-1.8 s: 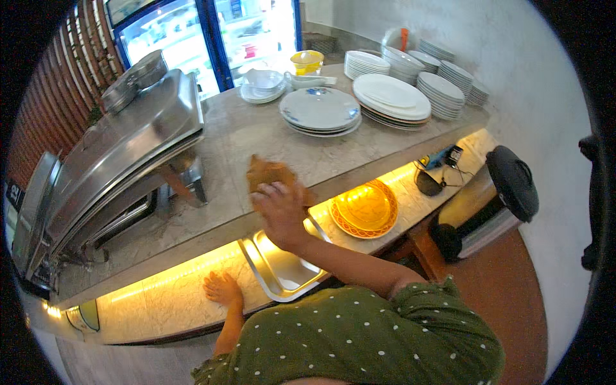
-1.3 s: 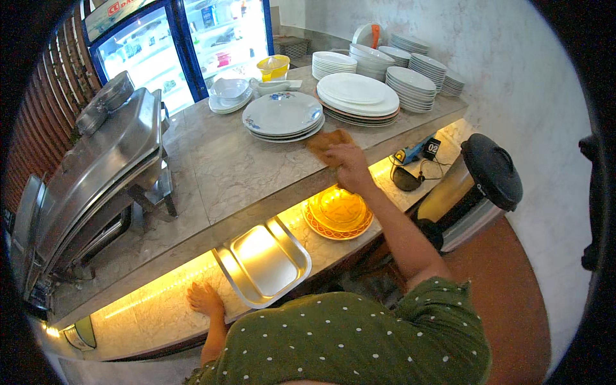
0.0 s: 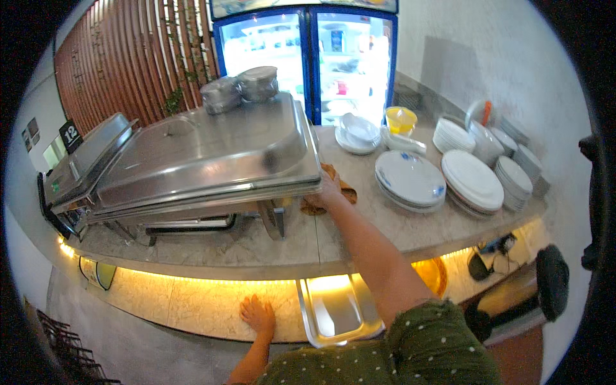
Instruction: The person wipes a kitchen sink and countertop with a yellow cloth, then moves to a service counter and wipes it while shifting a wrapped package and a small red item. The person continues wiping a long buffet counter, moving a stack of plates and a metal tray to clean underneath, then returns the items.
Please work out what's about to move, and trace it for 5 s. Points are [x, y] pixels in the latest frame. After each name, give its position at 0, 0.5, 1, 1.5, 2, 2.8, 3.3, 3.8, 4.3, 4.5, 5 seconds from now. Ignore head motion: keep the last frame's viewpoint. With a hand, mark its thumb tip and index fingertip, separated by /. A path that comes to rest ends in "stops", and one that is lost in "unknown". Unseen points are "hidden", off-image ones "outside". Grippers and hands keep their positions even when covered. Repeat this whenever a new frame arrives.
yellow-brown cloth: [332, 190] [333, 177] [334, 165] [348, 240] [277, 266] [282, 314] [290, 320] stops
deep steel food pan: [339, 308] [339, 308] [339, 308] [339, 308] [339, 308] [339, 308] [335, 305] [342, 316] [367, 375] outside [392, 359]
left hand: [266, 304]/[253, 296] [268, 304]/[254, 298] [268, 300]/[254, 291] [265, 302]/[253, 293] [258, 298]/[268, 290] [278, 307]/[281, 301] [288, 308]/[284, 298] [317, 341]/[308, 327] outside/[324, 380] outside outside/[315, 367]

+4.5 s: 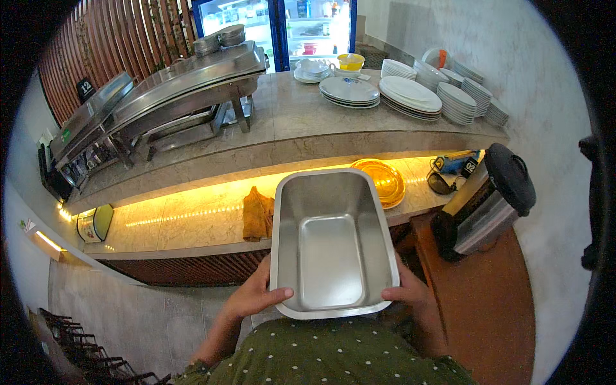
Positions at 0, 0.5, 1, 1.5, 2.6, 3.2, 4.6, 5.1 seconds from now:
yellow-brown cloth: [257, 216] [257, 216] [257, 216] [257, 216] [257, 216] [272, 208] [302, 220] [299, 218]
deep steel food pan: [332, 243] [320, 168] [323, 110] [309, 99] [297, 84] [299, 89] stops
orange patterned plate stack: [381, 182] [381, 182] [381, 182] [381, 182] [381, 182] [381, 182] [368, 190] [340, 191]
left hand: [291, 293]/[284, 251] [273, 262]/[260, 179] [292, 166]/[265, 133] [282, 135]/[261, 113] [271, 104]/[261, 103] [278, 226]/[271, 209] [299, 238]/[296, 221] [299, 243]/[296, 222]
right hand: [382, 297]/[380, 243] [395, 217]/[383, 165] [379, 132]/[360, 112] [352, 113]/[341, 99] [339, 80]/[330, 81] [301, 221]/[300, 219] [391, 194]/[396, 192] [358, 202]/[371, 205]

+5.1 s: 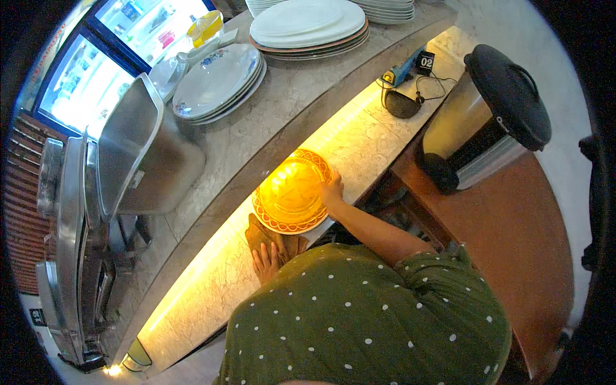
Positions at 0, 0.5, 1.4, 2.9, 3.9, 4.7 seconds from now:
yellow-brown cloth: [271, 241] [274, 258] [350, 161] [356, 179] [258, 241] [253, 221]
left hand: [289, 261]/[272, 245] [267, 266]/[269, 255] [281, 242]/[276, 237] [282, 300]/[284, 298] [214, 301]/[203, 300] [215, 298]/[203, 300]
right hand: [320, 182]/[336, 172] [335, 189]/[346, 182] [326, 161]/[324, 144] [348, 185]/[357, 168] [248, 251]/[239, 234] [227, 222]/[230, 209]

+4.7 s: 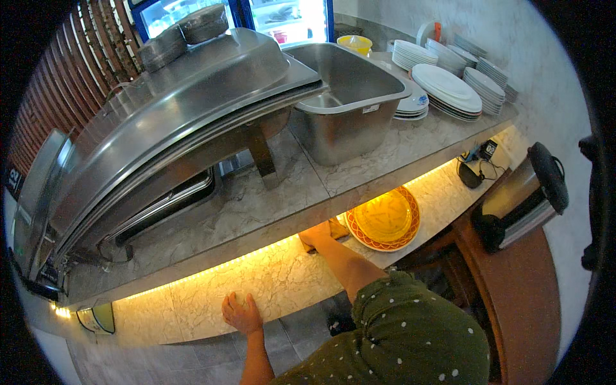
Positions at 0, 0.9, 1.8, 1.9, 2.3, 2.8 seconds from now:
yellow-brown cloth: [325, 234] [374, 263] [361, 270] [365, 269] [393, 255] [420, 236]
left hand: [249, 298]/[233, 295] [287, 364]/[273, 359] outside outside/[262, 384] [252, 357]/[249, 354] [335, 254]/[335, 252]
right hand: [298, 225]/[303, 215] [364, 276]/[355, 260] [351, 269]/[375, 261] [355, 266]/[379, 258] [381, 257]/[405, 249] [408, 242]/[427, 236]

